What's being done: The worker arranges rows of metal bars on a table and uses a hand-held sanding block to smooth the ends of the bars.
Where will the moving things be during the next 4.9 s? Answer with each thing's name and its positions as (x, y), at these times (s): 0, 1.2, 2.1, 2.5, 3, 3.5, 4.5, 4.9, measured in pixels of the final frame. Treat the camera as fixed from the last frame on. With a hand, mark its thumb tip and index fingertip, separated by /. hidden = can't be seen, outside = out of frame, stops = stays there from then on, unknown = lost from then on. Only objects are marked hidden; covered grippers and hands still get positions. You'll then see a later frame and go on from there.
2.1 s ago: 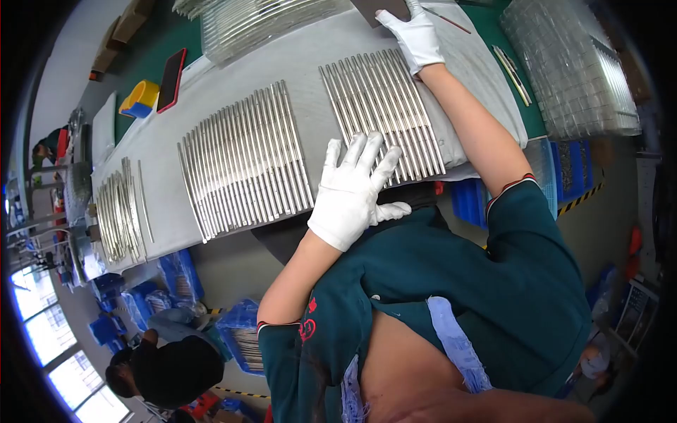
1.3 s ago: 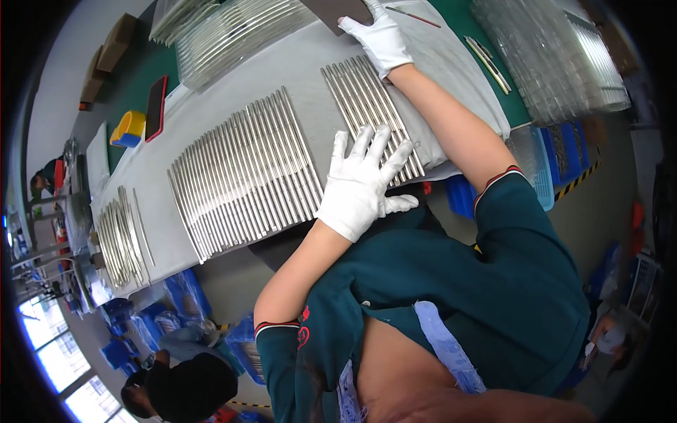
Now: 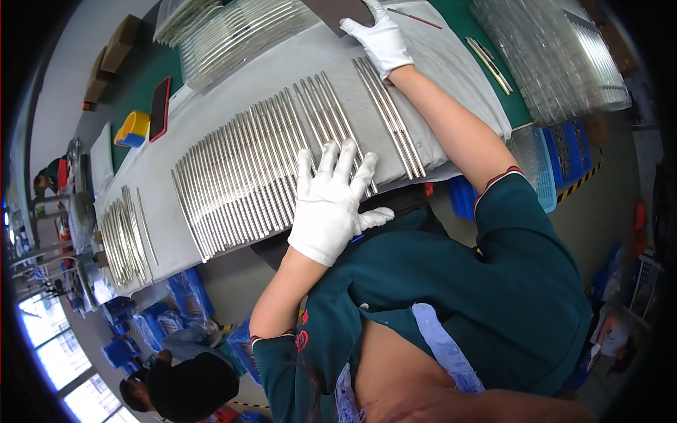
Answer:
long row of metal bars: (291, 157) (284, 160) (284, 161) (273, 166) (303, 149) (283, 161) (278, 160) (309, 147)
left hand: (389, 217)/(371, 152) (386, 225)/(375, 165) (389, 225)/(379, 165) (364, 217)/(346, 162) (384, 220)/(373, 162) (357, 227)/(338, 175) (336, 220)/(300, 173) (364, 221)/(335, 167)
right hand: (341, 26)/outside (343, 24)/outside (342, 23)/outside (346, 24)/outside (347, 25)/outside (346, 25)/outside (352, 22)/outside (355, 22)/outside

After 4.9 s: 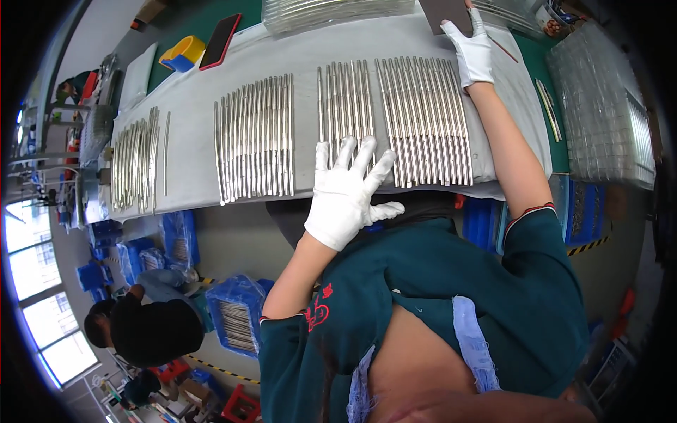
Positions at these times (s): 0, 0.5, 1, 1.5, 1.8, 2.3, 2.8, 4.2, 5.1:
brown sanding block: (444, 15) (445, 13) (449, 6) (453, 6) stops
long row of metal bars: (370, 124) (335, 126) (379, 122) (373, 121) (375, 119) (379, 122) (371, 119) (362, 120) (362, 121)
small batch of metal bars: (233, 146) (233, 146) (233, 146) (233, 146) (233, 146) (236, 145) (236, 147) (276, 135) (276, 154)
left hand: (399, 211)/(390, 150) (358, 204)/(337, 149) (360, 208)/(331, 151) (343, 202)/(308, 149) (370, 210)/(341, 150) (330, 198)/(293, 152) (372, 216)/(342, 155) (269, 125)/(253, 124) (294, 87)/(278, 67)

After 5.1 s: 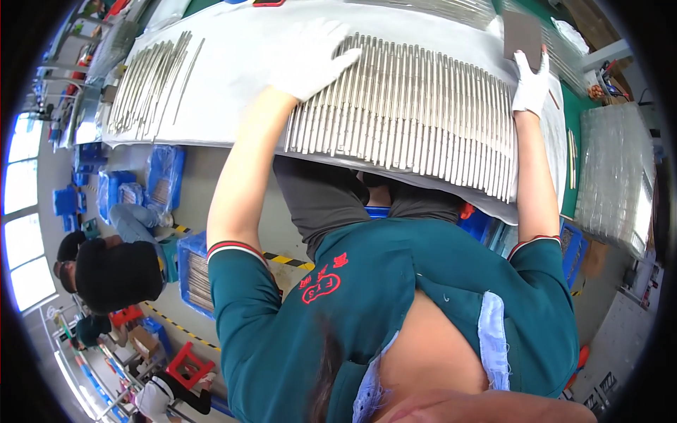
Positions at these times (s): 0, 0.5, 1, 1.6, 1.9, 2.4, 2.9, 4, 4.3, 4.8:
brown sanding block: (523, 37) (525, 38) (526, 38) (523, 36) (521, 34) (434, 110) hidden (431, 101) (362, 109) (324, 98)
single metal bar: hidden hidden hidden hidden (316, 91) (317, 102) (320, 117) (344, 122) (350, 137) (357, 133)
small batch of metal bars: (312, 111) (298, 109) (318, 114) (278, 79) (278, 106) (275, 95) stops
left hand: (354, 51)/(342, 28) (333, 49)/(329, 25) (371, 55)/(360, 28) (379, 58)/(376, 29) (319, 65)/(306, 32) (338, 150)/(339, 133) (314, 140)/(318, 132) (328, 158)/(348, 158) (331, 160)/(346, 156) (338, 156)/(355, 154)
right hand: (518, 49)/(537, 44) (521, 51)/(539, 46) (522, 51)/(540, 46) (520, 48)/(537, 45) (518, 48)/(535, 42) (460, 120)/(442, 81) (361, 117)/(336, 86) (440, 133)/(425, 81) (391, 131)/(359, 115) (359, 115)/(329, 107)

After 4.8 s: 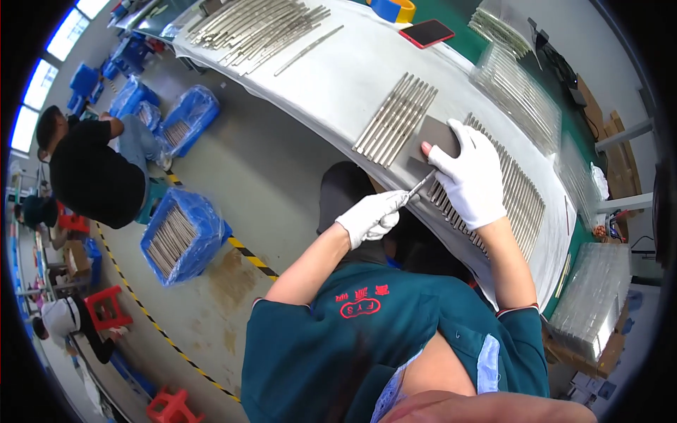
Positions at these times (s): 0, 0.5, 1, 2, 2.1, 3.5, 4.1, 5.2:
brown sanding block: (432, 146) (449, 165) (450, 152) (486, 201) (471, 185) (523, 177) (510, 176) (456, 159)
left hand: (403, 196)/(413, 202) (402, 196)/(415, 199) (409, 203)/(412, 192) (405, 202)/(407, 202) (405, 203)/(406, 201) (399, 201)/(398, 195) (394, 197)/(396, 193) (405, 207)/(409, 199)
right hand: (447, 174)/(434, 156) (452, 185)/(439, 163) (452, 186)/(440, 159) (484, 234)/(486, 198) (473, 227)/(470, 193) (540, 192)/(523, 176) (539, 195)/(560, 181) (457, 190)/(453, 162)

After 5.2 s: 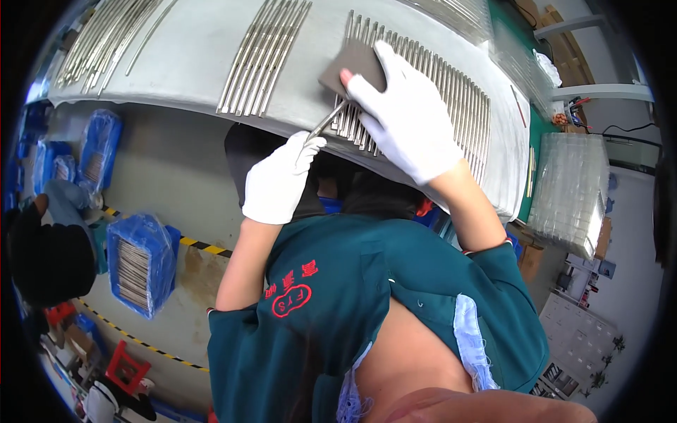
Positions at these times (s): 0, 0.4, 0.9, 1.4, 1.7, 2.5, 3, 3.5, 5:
brown sanding block: (354, 72) (400, 112) (359, 82) (500, 87) (535, 84) (516, 72) (519, 75) (517, 88) hidden
single metal bar: (327, 121) (335, 114) (324, 125) (323, 115) (222, 24) hidden hidden hidden hidden
long row of metal bars: (415, 95) (415, 95) (415, 95) (415, 95) (415, 95) (421, 106) (414, 109) (423, 121) (398, 116)
left hand: (312, 148)/(315, 136) (315, 150)/(314, 137) (313, 149)/(307, 133) (302, 144)/(300, 129) (270, 53)/(272, 52) (368, 36)/(376, 15) (361, 46)/(368, 23) (438, 84)/(441, 57) (450, 121)/(462, 94)
right hand: (368, 109)/(348, 78) (410, 155)/(393, 117) (377, 117)/(353, 88) (490, 107)/(511, 79) (533, 85)/(539, 84) (508, 78)/(526, 75) (515, 82)/(525, 78) (513, 81)/(526, 81) (501, 70)/(518, 70)

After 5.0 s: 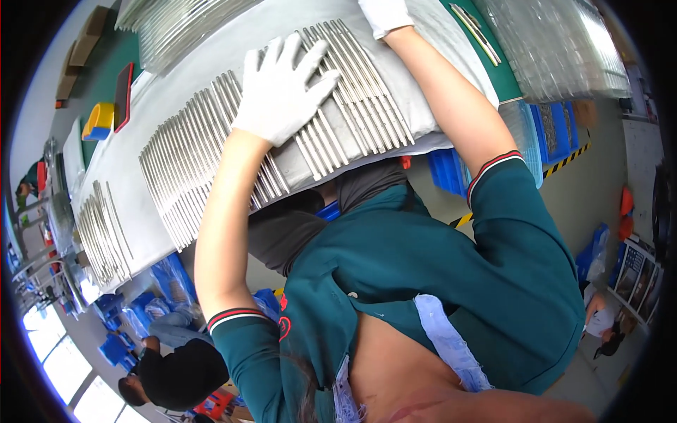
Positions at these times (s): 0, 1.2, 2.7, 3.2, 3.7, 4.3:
long row of metal bars: (286, 127) (273, 126) (295, 113) (293, 115) (280, 117) (280, 117)
small batch of metal bars: (166, 190) (166, 190) (166, 190) (166, 190) (178, 208) (202, 163)
left hand: (330, 80)/(319, 42) (336, 98)/(359, 80) (215, 81)/(192, 57) (199, 100)/(177, 79) (163, 132)/(141, 122) (125, 181)/(136, 153)

